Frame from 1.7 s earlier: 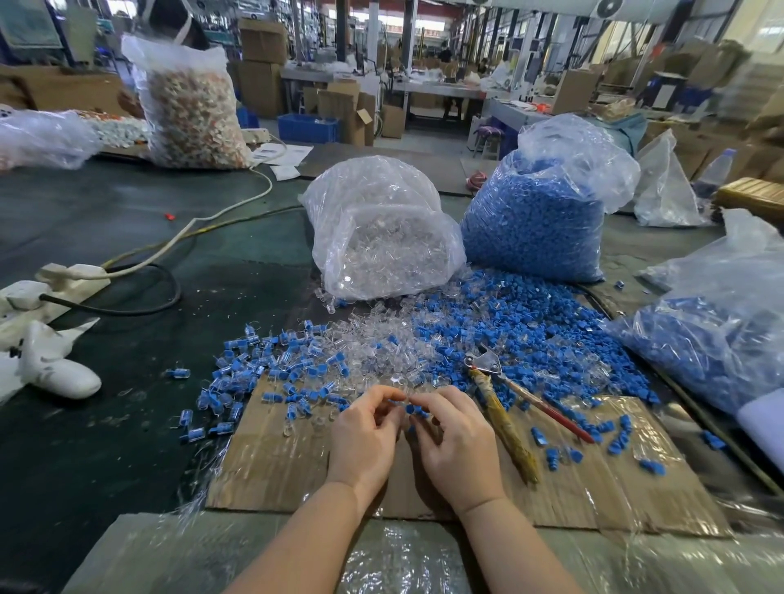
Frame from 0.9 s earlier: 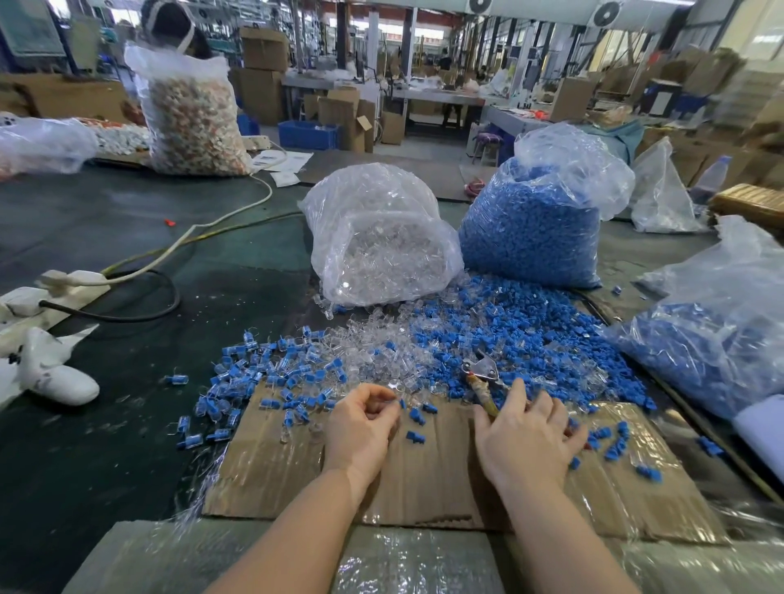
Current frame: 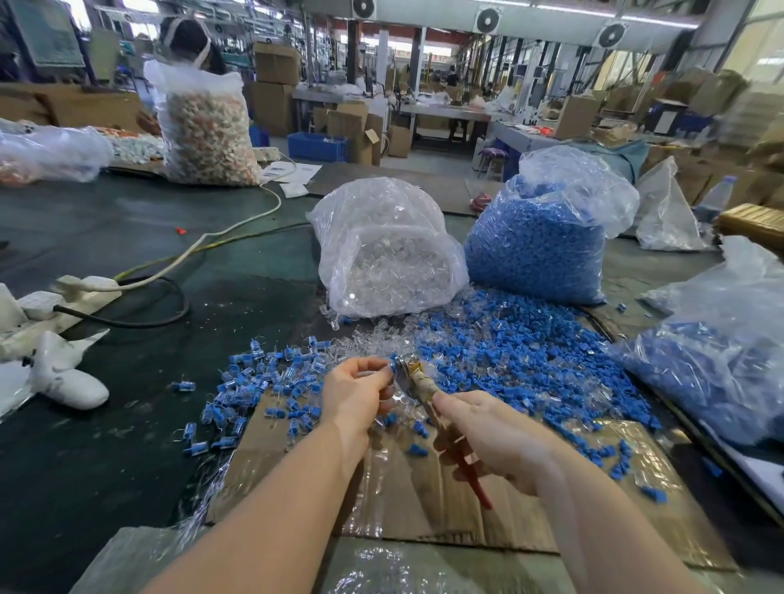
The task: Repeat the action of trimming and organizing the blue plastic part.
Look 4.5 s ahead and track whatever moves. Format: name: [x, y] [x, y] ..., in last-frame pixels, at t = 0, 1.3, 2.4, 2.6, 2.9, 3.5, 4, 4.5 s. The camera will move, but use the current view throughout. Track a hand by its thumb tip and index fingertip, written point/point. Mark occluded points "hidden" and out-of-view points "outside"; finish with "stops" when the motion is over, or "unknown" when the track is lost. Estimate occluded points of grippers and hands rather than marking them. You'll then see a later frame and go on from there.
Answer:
pliers with yellow and red handles: [439, 416] [435, 421] [512, 419] [511, 427] stops
left hand: [388, 371]/[388, 364] [382, 376]/[381, 368] [392, 404]/[394, 387] [401, 420]/[420, 382] [409, 421]/[423, 395] [416, 426]/[419, 398] [413, 429]/[413, 419] [412, 428]/[417, 412]
right hand: [431, 388]/[429, 418] [433, 460]/[423, 438] [466, 417]/[464, 387] [440, 417]/[428, 391] [430, 415]/[423, 407] [437, 428]/[425, 408] [432, 425]/[430, 426] [439, 427]/[431, 424]

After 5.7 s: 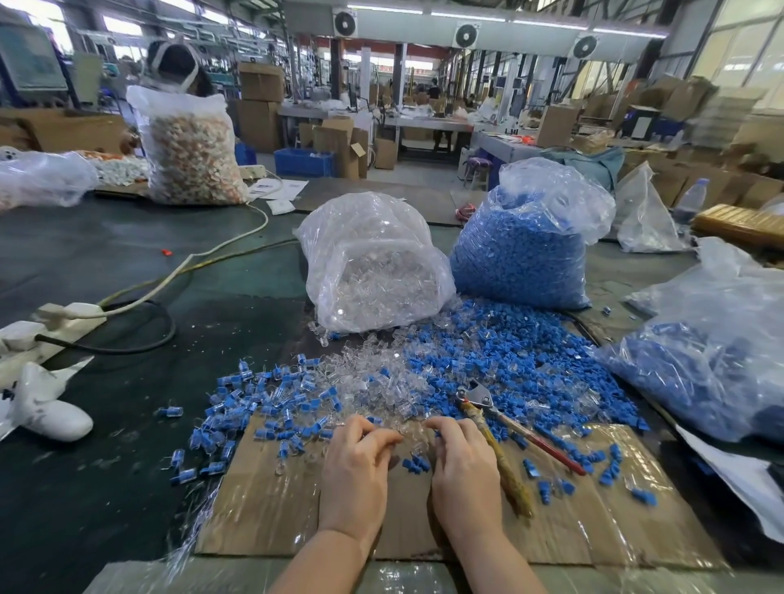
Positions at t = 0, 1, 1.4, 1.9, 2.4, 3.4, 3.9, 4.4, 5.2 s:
pliers with yellow and red handles: [497, 438] [497, 438] [497, 438] [497, 438] [497, 438] [434, 432] [421, 438] stops
small blue plastic part: hidden [415, 435] [407, 423] [409, 417] [404, 416] [390, 399] [377, 392] [376, 387] [371, 393]
left hand: [398, 443]/[404, 429] [389, 436]/[396, 419] [392, 420]/[396, 416] [398, 416]/[401, 409] [394, 416]/[399, 403] [380, 401]/[385, 390] [368, 391]/[372, 382] [368, 386]/[371, 375] [359, 396]/[365, 383]
right hand: [437, 438]/[423, 420] [422, 445]/[415, 444] [413, 425]/[413, 428] [415, 417]/[421, 429] [431, 409]/[441, 397] [422, 428]/[436, 452] [434, 481]/[413, 462] [426, 466]/[417, 464] [424, 487]/[405, 426]

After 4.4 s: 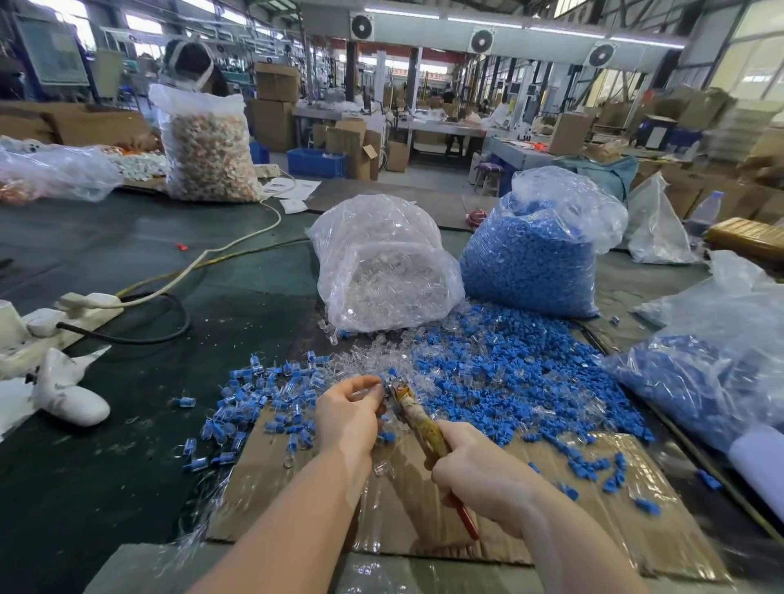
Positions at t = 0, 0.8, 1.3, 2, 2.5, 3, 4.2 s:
pliers with yellow and red handles: [428, 435] [423, 434] [478, 429] [493, 421] [500, 437] stops
left hand: [377, 385]/[380, 374] [368, 394]/[374, 382] [297, 379]/[309, 370] [348, 416]/[349, 402] [405, 441]/[411, 422] [411, 444]/[414, 424] [407, 440]/[416, 436]
right hand: [432, 465]/[424, 462] [430, 485]/[412, 426] [462, 436]/[497, 395] [456, 424]/[467, 394] [424, 435]/[416, 431] [428, 438]/[421, 433] [415, 443]/[420, 447]

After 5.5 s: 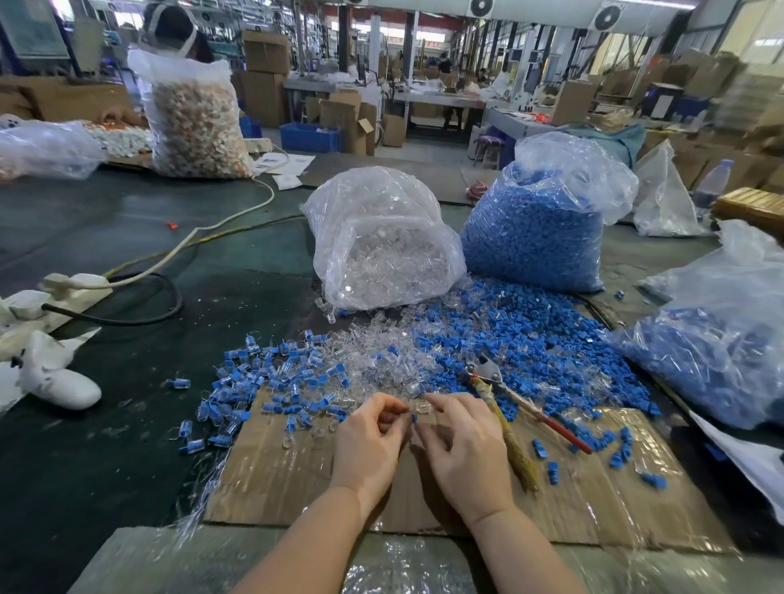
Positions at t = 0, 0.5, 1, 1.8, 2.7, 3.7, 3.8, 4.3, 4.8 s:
pliers with yellow and red handles: [505, 414] [498, 410] [434, 421] [438, 434] [435, 439] [488, 414] [487, 413] [501, 405] [501, 405]
small blue plastic part: [413, 418] [409, 411] [395, 391] [392, 392] [392, 397] [394, 397] [395, 400] [350, 393] hidden
left hand: [409, 414]/[413, 410] [403, 412]/[407, 407] [392, 395]/[394, 392] [384, 393]/[388, 393] [385, 398]/[388, 398] [387, 400]/[389, 396] [387, 401]/[391, 395] [347, 396]/[352, 378] [368, 408]/[364, 376]
right hand: [421, 424]/[427, 401] [489, 407]/[525, 381] [426, 406]/[438, 437] [448, 466]/[423, 451] [443, 457]/[439, 442] [467, 411]/[503, 370] [466, 407]/[501, 370] [442, 435]/[442, 412] [448, 437]/[446, 417]

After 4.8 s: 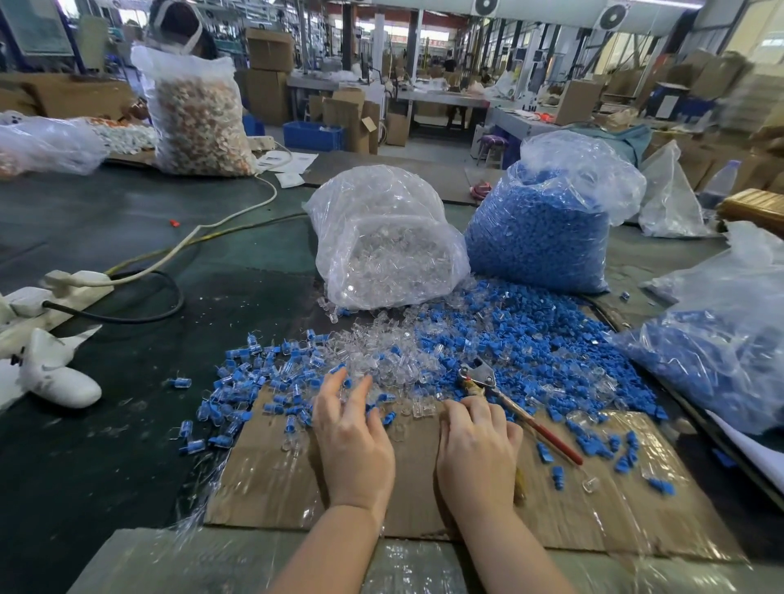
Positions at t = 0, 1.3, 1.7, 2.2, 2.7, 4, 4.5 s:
small blue plastic part: hidden hidden [440, 412] [437, 415] [431, 422] [415, 419] [416, 421]
left hand: [371, 409]/[367, 377] [415, 416]/[412, 391] [414, 415]/[418, 390] [422, 423]/[421, 412] [416, 421]/[420, 408] [404, 417]/[417, 413] [409, 417]/[419, 412]
right hand: [451, 440]/[449, 419] [460, 417]/[458, 388] [450, 419]/[443, 391] [429, 414]/[444, 412] [434, 433]/[438, 423] [426, 426]/[429, 429] [418, 438]/[412, 412]

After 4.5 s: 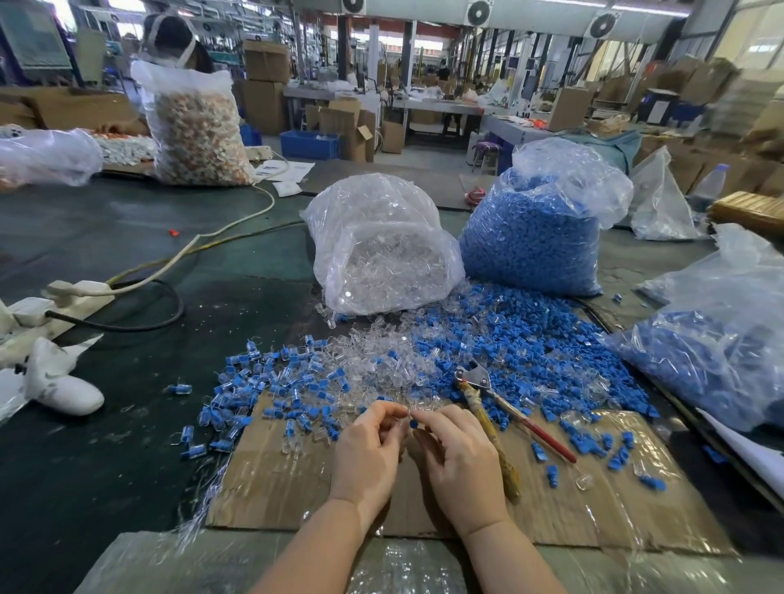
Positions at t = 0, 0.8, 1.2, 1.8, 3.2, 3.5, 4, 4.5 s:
pliers with yellow and red handles: [496, 415] [488, 412] [446, 401] [433, 417] [464, 401] [505, 405] [499, 407] [508, 414]
small blue plastic part: [413, 423] [403, 407] [396, 386] [386, 376] hidden hidden hidden hidden
left hand: [406, 419]/[415, 413] [400, 409]/[402, 402] [394, 387]/[395, 384] [380, 378]/[382, 375] [346, 376]/[350, 372] [315, 371]/[322, 359] [392, 403]/[393, 383] [401, 414]/[411, 388]
right hand: [415, 439]/[409, 414] [481, 414]/[514, 390] [439, 390]/[457, 428] [438, 449]/[429, 439] [455, 431]/[443, 416] [483, 405]/[522, 374] [479, 404]/[511, 375] [438, 415]/[426, 396]

